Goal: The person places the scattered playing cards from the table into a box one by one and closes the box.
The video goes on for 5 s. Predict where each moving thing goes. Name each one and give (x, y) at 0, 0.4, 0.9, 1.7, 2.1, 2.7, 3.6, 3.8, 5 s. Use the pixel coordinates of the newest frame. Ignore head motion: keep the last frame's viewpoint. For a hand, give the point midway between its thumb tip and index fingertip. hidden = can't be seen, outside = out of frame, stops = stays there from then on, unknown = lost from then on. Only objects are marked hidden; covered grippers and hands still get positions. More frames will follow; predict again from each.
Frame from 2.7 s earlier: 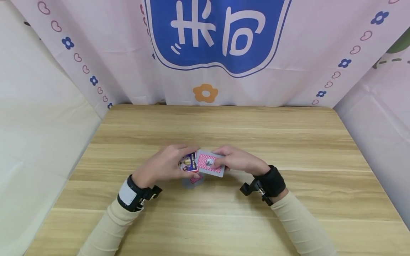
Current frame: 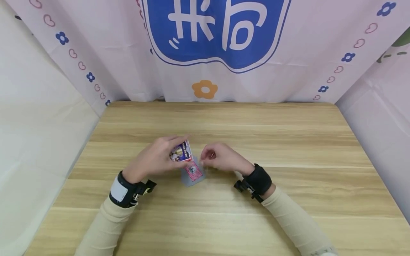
purple playing card box: (181, 152) (179, 152) (180, 153) (182, 156) (185, 156) (189, 158) (188, 157) (187, 157) (181, 152)
pink-backed playing card: (193, 171) (193, 169) (197, 161) (208, 146) (203, 143) (203, 149) (198, 153) (197, 152) hidden
left hand: (186, 151) (185, 150) (185, 151) (187, 154) (191, 154) (195, 153) (194, 154) (194, 153) (185, 150)
right hand: (196, 162) (185, 163) (193, 163) (203, 144) (200, 140) (193, 153) (195, 153) (195, 154) (194, 166)

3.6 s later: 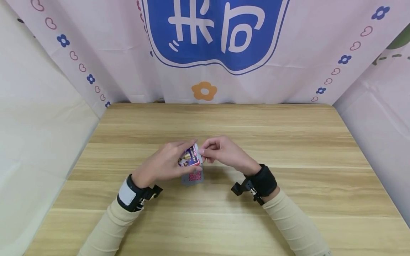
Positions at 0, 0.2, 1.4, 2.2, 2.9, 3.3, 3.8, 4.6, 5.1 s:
purple playing card box: (188, 158) (187, 158) (180, 153) (182, 155) (186, 157) (184, 156) (185, 158) (188, 161) (182, 156)
pink-backed playing card: (195, 176) (195, 176) (195, 171) (208, 146) (200, 148) (198, 150) (197, 154) (197, 157) hidden
left hand: (194, 155) (193, 154) (185, 151) (187, 153) (192, 154) (190, 154) (192, 156) (194, 158) (187, 154)
right hand: (195, 153) (195, 154) (194, 167) (206, 143) (193, 150) (199, 146) (196, 151) (193, 155) (190, 154)

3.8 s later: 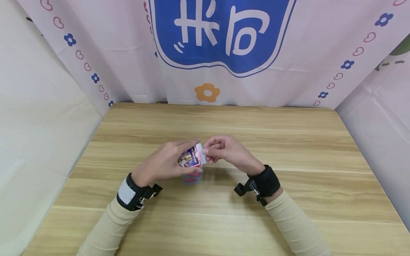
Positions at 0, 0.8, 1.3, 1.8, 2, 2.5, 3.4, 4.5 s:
purple playing card box: (188, 158) (191, 161) (185, 156) (179, 150) (180, 151) (181, 152) (189, 158) (190, 159)
pink-backed playing card: (193, 176) (193, 176) (193, 176) (196, 166) (197, 166) (208, 154) (209, 144) (204, 152)
left hand: (195, 156) (197, 159) (190, 155) (184, 150) (184, 150) (185, 151) (196, 158) (197, 156)
right hand: (199, 151) (195, 156) (193, 155) (194, 162) (195, 166) (202, 152) (201, 145) (202, 150)

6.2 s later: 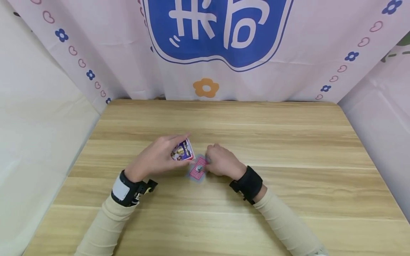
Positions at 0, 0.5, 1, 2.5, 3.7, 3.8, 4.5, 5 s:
purple playing card box: (182, 151) (184, 154) (187, 158) (187, 158) (193, 162) (196, 162) (221, 145) (219, 147)
pink-backed playing card: (199, 169) (214, 147) (209, 147) (200, 155) (203, 159) (205, 159) hidden hidden
left hand: (186, 149) (189, 152) (193, 156) (194, 156) (199, 160) (201, 159) (206, 131) (208, 136)
right hand: (200, 166) (210, 144) (206, 142) (200, 152) (198, 158) (200, 157) (223, 148) (224, 145)

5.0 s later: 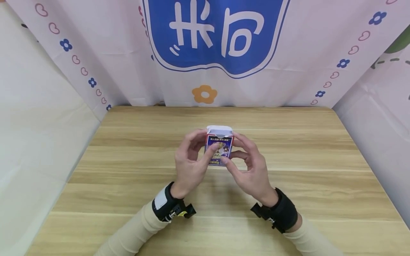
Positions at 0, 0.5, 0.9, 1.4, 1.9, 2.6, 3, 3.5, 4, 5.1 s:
purple playing card box: (218, 149) (222, 155) (221, 154) (226, 158) (227, 157) (220, 153) (222, 157) (222, 155) (221, 155) (219, 150)
left hand: (207, 139) (214, 145) (211, 144) (226, 154) (227, 155) (223, 154) (226, 157) (226, 157) (225, 158) (220, 149)
right hand: (223, 148) (224, 152) (223, 149) (229, 147) (233, 143) (232, 141) (229, 145) (230, 145) (231, 146) (212, 162)

